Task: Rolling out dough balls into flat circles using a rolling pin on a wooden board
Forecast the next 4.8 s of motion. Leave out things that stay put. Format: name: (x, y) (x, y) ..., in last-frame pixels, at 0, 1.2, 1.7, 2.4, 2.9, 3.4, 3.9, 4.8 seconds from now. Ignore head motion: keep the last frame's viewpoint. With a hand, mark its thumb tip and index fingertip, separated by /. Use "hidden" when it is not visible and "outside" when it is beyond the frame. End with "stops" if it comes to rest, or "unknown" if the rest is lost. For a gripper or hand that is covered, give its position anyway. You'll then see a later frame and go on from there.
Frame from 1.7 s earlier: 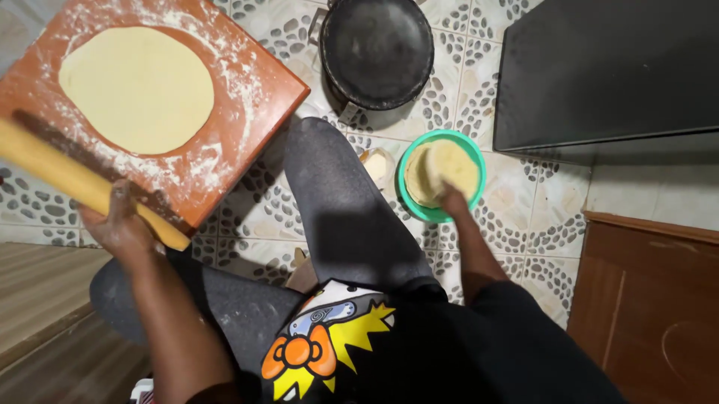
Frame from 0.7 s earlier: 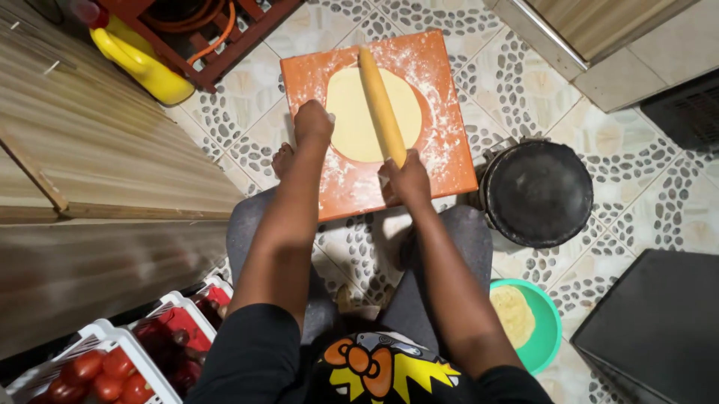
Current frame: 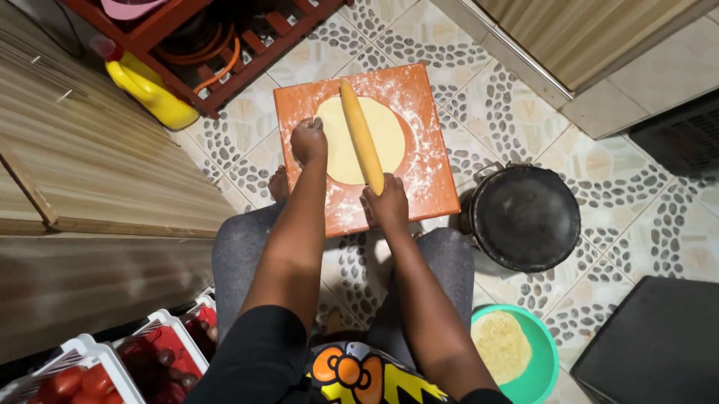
wooden rolling pin: (362, 137) (418, 151) (532, 198) (535, 216) (523, 347) (533, 333) (544, 310) (544, 310)
large flat raw dough circle: (359, 139) (414, 127) (524, 168) (536, 225) (534, 219) (534, 219) (537, 214) (518, 223)
left hand: (319, 121)/(318, 123) (389, 178)/(384, 178) (349, 199)/(351, 192) (344, 206)/(343, 199) (464, 205)/(461, 191) (491, 233)/(491, 213) (514, 223)/(519, 206) (515, 219)/(534, 196)
right hand: (367, 188)/(381, 179) (405, 188)/(408, 179) (504, 235)/(499, 227) (493, 260)/(511, 242) (462, 343)/(487, 356) (506, 301)/(528, 302) (516, 207)/(538, 198) (511, 221)/(532, 211)

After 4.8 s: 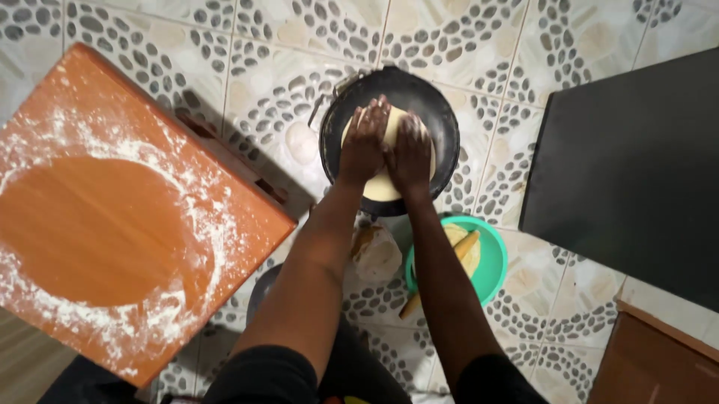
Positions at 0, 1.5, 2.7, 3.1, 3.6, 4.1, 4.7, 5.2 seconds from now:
large flat raw dough circle: (388, 153) (398, 163) (402, 148) (395, 147) (394, 151) (398, 157) (399, 154) (392, 151)
left hand: (387, 141)/(390, 105) (396, 133)/(396, 105) (403, 141)/(399, 111) (401, 137)/(393, 103) (348, 100)/(347, 66) (404, 130)/(403, 99) (397, 146)/(398, 114) (400, 138)/(394, 103)
right hand: (384, 145)/(401, 118) (393, 142)/(410, 117) (394, 137)/(413, 115) (395, 140)/(419, 118) (394, 137)/(424, 121) (397, 141)/(409, 120) (395, 136)/(410, 114) (392, 138)/(412, 109)

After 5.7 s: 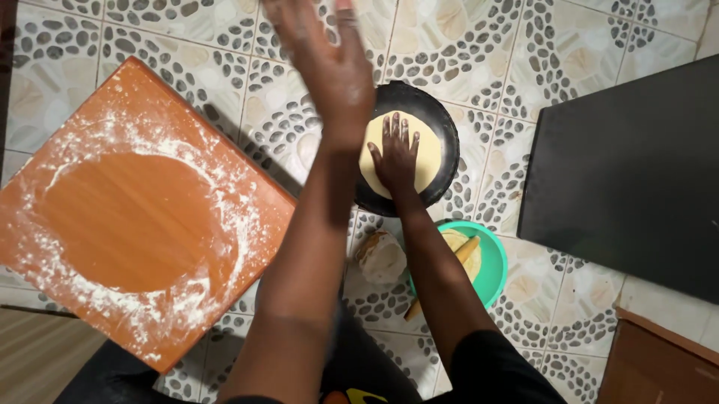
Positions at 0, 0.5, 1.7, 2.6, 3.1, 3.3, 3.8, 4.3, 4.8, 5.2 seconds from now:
left hand: (342, 5)/outside (253, 112)/(218, 91) (264, 103)/(240, 82) (279, 102)/(268, 83) (282, 101)/(272, 83) (281, 103)/(279, 85) (281, 100)/(278, 84) (282, 99)/(282, 82) (282, 101)/(283, 84) (287, 97)/(286, 82)
right hand: (370, 145)/(387, 118) (340, 165)/(363, 134) (343, 186)/(356, 149) (363, 161)/(376, 135) (337, 182)/(354, 147) (360, 162)/(374, 130) (372, 141)/(389, 119) (341, 169)/(360, 134) (364, 150)/(393, 128) (345, 198)/(355, 161)

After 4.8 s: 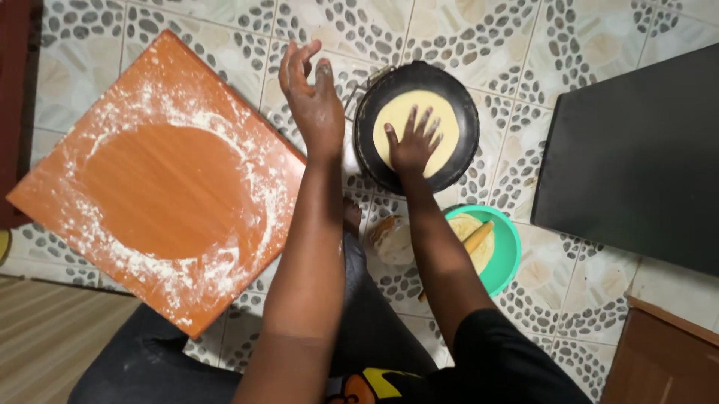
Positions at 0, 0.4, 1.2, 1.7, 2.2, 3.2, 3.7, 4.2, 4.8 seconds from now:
large flat raw dough circle: (416, 134) (417, 139) (413, 139) (413, 139) (414, 136) (412, 133) (410, 131) (403, 152) (403, 152)
left hand: (321, 65)/(322, 49) (325, 62)/(324, 47) (326, 61)/(328, 48) (329, 62)/(332, 48) (329, 64)/(327, 50) (327, 67)/(326, 51) (323, 70)/(325, 55) (168, 240)/(152, 213) outside
right hand: (387, 126)/(416, 105) (367, 173)/(378, 137) (359, 149)/(382, 115) (360, 130)/(388, 101) (376, 119)/(405, 92) (384, 129)/(407, 105) (357, 161)/(374, 125) (387, 186)/(400, 167) (427, 218)/(427, 220)

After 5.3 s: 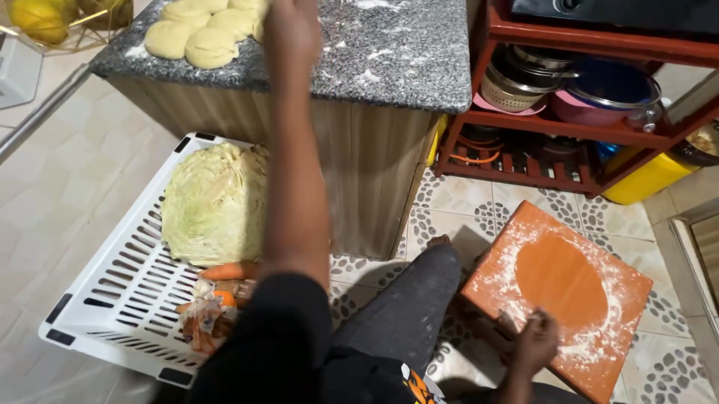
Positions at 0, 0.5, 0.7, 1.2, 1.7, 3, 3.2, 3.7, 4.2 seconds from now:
small dough ball: (261, 29) (281, 30) (279, 33) (273, 20) (496, 137) (502, 340) (504, 343) (527, 305) (530, 297)
left hand: (336, 8)/(350, 17) outside/(284, 9) (305, 3)/(294, 6) (290, 5)/(272, 5) (463, 126)/(455, 138) (517, 312)/(529, 296) (494, 324)/(511, 311) (517, 271)/(545, 295) (532, 272)/(552, 276)
right hand: (537, 319)/(537, 311) (551, 332)/(548, 325) (542, 325)/(540, 322) (540, 326)/(539, 318) (539, 300)/(547, 289) (535, 345)/(515, 325) (531, 355)/(530, 347) (523, 311)/(541, 304) (585, 306)/(580, 287)

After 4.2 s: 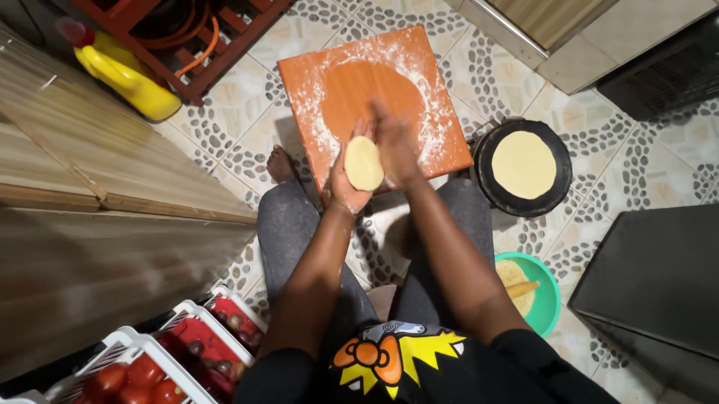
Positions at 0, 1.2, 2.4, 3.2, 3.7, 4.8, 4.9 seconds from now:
small dough ball: (363, 164) (375, 179) (395, 181) (380, 185) (396, 196) (343, 169) (346, 168)
left hand: (343, 141)/(359, 123) (366, 151)/(368, 147) (414, 188)/(405, 145) (367, 163)/(390, 137) (373, 169)/(401, 157) (335, 152)/(337, 138) (339, 151)/(339, 135)
right hand: (399, 121)/(383, 106) (377, 168)/(375, 166) (408, 161)/(377, 156) (380, 176)/(386, 156) (400, 174)/(384, 149) (433, 269)/(440, 261) (433, 270)/(435, 268)

